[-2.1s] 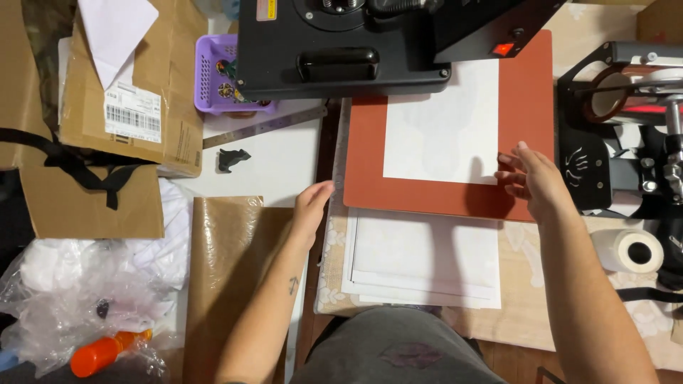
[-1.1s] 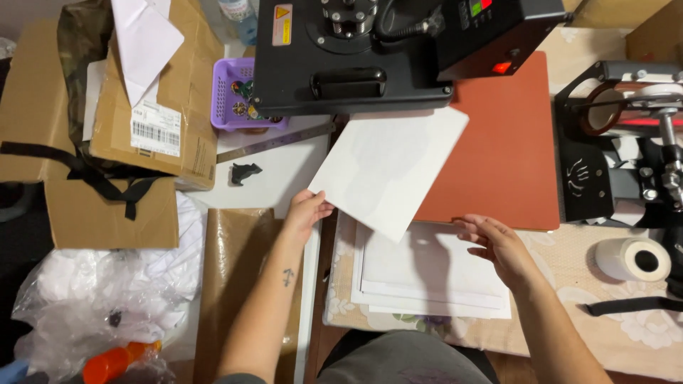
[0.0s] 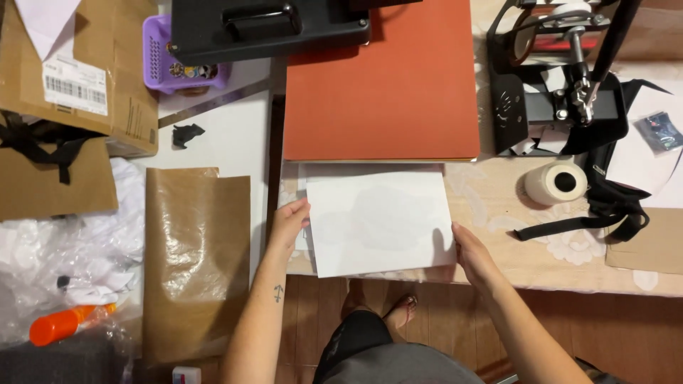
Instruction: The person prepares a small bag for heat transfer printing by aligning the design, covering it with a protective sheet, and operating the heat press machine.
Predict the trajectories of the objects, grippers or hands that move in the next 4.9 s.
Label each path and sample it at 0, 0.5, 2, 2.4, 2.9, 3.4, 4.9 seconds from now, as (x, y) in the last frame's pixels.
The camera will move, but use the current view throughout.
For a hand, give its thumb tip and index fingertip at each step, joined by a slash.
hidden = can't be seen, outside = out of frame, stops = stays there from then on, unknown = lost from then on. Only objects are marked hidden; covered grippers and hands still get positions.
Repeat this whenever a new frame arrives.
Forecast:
white sheet with faint print: (381, 223) (370, 195) (376, 196) stops
blank white paper sheet: (656, 103) (656, 103) outside outside outside outside (371, 67)
left hand: (308, 203)/(305, 198) (327, 221)/(302, 200) outside/(673, 193) outside/(672, 184) (670, 218)/(667, 180) (623, 170)/(588, 151) (358, 132)/(354, 136)
right hand: (455, 222)/(445, 220) (435, 222)/(444, 211) outside outside outside outside (476, 127)/(484, 117)

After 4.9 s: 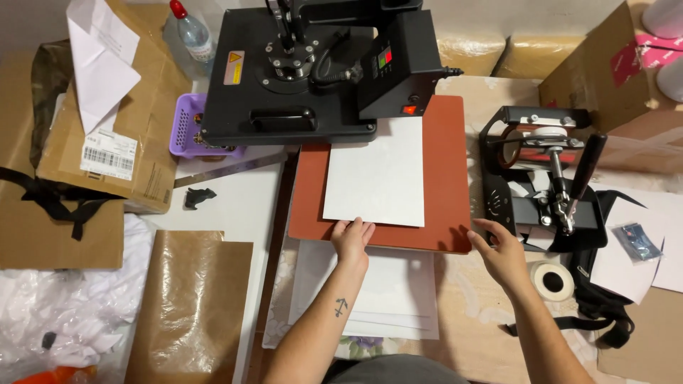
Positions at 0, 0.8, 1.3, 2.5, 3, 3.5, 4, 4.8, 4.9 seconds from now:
brown protective sheet: (192, 309) (192, 309) (192, 309) (192, 320) (190, 321) (247, 298) (330, 228) (372, 232) (375, 229)
left hand: (359, 218)/(355, 220) (291, 262)/(298, 262) (370, 280)/(386, 283) (250, 316)/(234, 302) (247, 308)/(248, 309) (229, 230)/(236, 235) (270, 211)/(273, 208) (272, 247)/(277, 242) (276, 234)/(277, 227)
right hand: (468, 231)/(476, 221) (421, 209)/(423, 203) (286, 283)/(288, 278) (300, 281)/(289, 258) (309, 276)/(297, 247) (256, 305)/(265, 243) (369, 237)/(366, 213) (460, 250)/(462, 244) (462, 240)/(463, 233)

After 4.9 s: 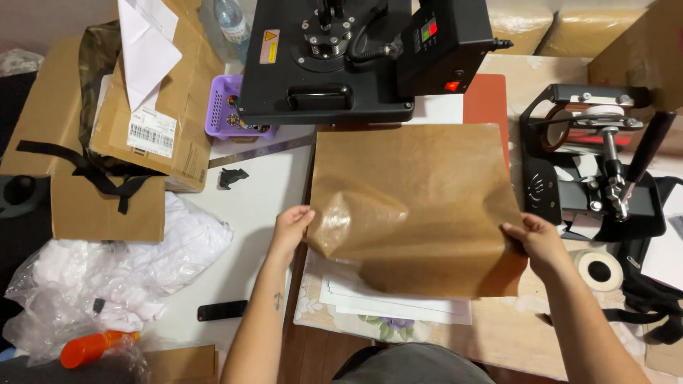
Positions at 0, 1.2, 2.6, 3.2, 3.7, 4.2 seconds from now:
brown protective sheet: (414, 210) (433, 155) (433, 154) (428, 157) (485, 208) (485, 208)
black heat press swing head: (326, 55) (326, 55) (326, 55) (330, 52) (335, 63) (388, 120)
left hand: (313, 213)/(313, 207) (335, 196)/(325, 188) (323, 200)/(310, 193) (334, 94)/(314, 81) (355, 109)/(329, 102) (501, 155)/(456, 143)
right hand: (503, 224)/(505, 218) (502, 160)/(519, 167) (509, 206)/(519, 196) (503, 216)/(522, 200) (468, 206)/(488, 175) (453, 186)/(478, 141)

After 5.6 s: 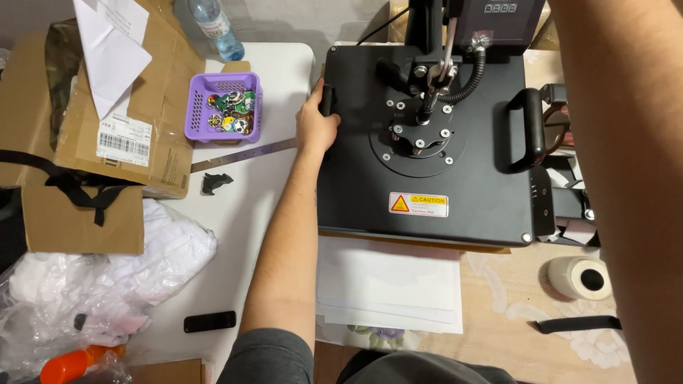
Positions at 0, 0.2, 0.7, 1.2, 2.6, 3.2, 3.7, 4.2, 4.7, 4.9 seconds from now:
black heat press swing head: (422, 144) (422, 143) (414, 146) (419, 145) (436, 148) (444, 145) stops
white label roll: (581, 278) (581, 278) (581, 278) (581, 278) (581, 278) (581, 278) (582, 275) (593, 275) (600, 279) (586, 278)
left hand: (333, 122)/(320, 82) (332, 118)/(322, 78) (330, 123)/(322, 84) (331, 125)/(321, 89) (467, 226)/(449, 151) (622, 265)/(626, 234) (595, 293)/(592, 251) (612, 288)/(595, 241) (583, 294)/(600, 286) (579, 302)/(575, 287)
right hand: (440, 22)/outside (445, 34)/(480, 20) (440, 95)/(476, 127) (414, 204)/(425, 207) (551, 309)/(572, 279) outside outside outside outside outside

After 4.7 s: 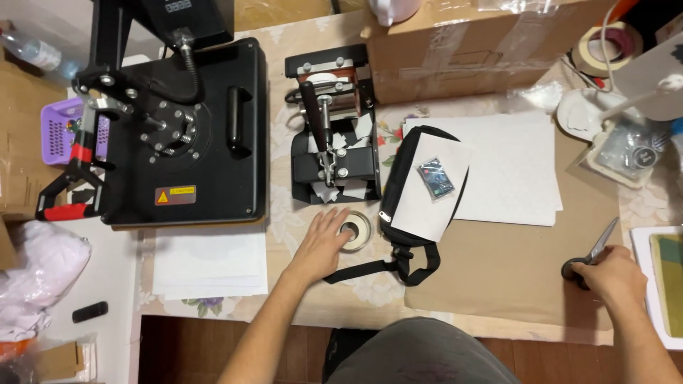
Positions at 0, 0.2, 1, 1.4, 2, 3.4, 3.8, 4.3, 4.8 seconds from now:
black-handled scissors: (592, 256) (589, 253) (484, 231) (448, 237) (412, 235) (561, 224) (499, 183) (472, 234) (459, 243)
white label roll: (353, 230) (353, 231) (353, 230) (354, 234) (353, 226) (378, 234) (398, 223) (419, 235) (414, 238)
small white label piece: hidden hidden hidden hidden (357, 241) (523, 224) (456, 199) (469, 263) (449, 267)
left hand: (328, 246)/(349, 237) (339, 253)/(341, 241) (346, 246)/(346, 243) (349, 241)/(348, 241) (346, 233)/(351, 233) (358, 228)/(365, 209) (377, 217)/(382, 196) (395, 217)/(417, 208) (405, 225)/(411, 208)
right hand: (575, 265)/(608, 254) (573, 264)/(595, 267) (470, 242)/(472, 232) (441, 248)/(437, 246) (396, 255)/(398, 244) (526, 226)/(533, 219) (467, 201)/(469, 188) (472, 258)/(436, 229) (450, 268)/(425, 235)

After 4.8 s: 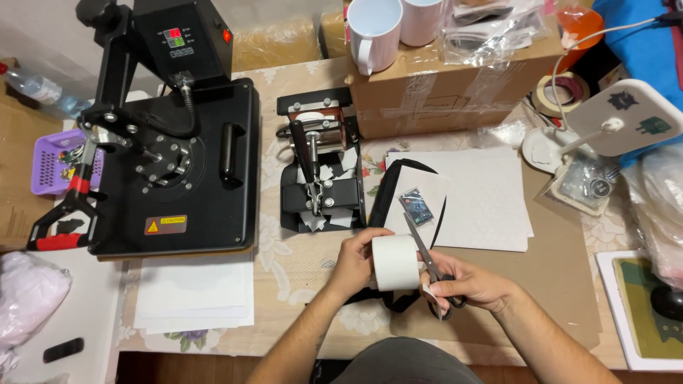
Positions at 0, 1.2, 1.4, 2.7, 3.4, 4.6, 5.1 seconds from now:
black-handled scissors: (429, 262) (451, 269) (511, 251) outside (581, 196) (371, 259) (344, 310)
white label roll: (396, 262) (425, 257) (484, 230) outside outside hidden hidden
small white label piece: (429, 290) hidden hidden (677, 255) (531, 221) (320, 279) (306, 277)
left hand: (388, 251)/(393, 234) (403, 248)/(419, 232) (474, 266)/(469, 210) outside (542, 220)/(534, 213) (316, 281)/(322, 271) (303, 279)/(312, 276)
right hand: (430, 291)/(407, 260) (444, 279)/(436, 266) (504, 263)/(494, 254) outside/(680, 238) (552, 213)/(551, 202) (344, 290)/(356, 274) (326, 341)/(338, 332)

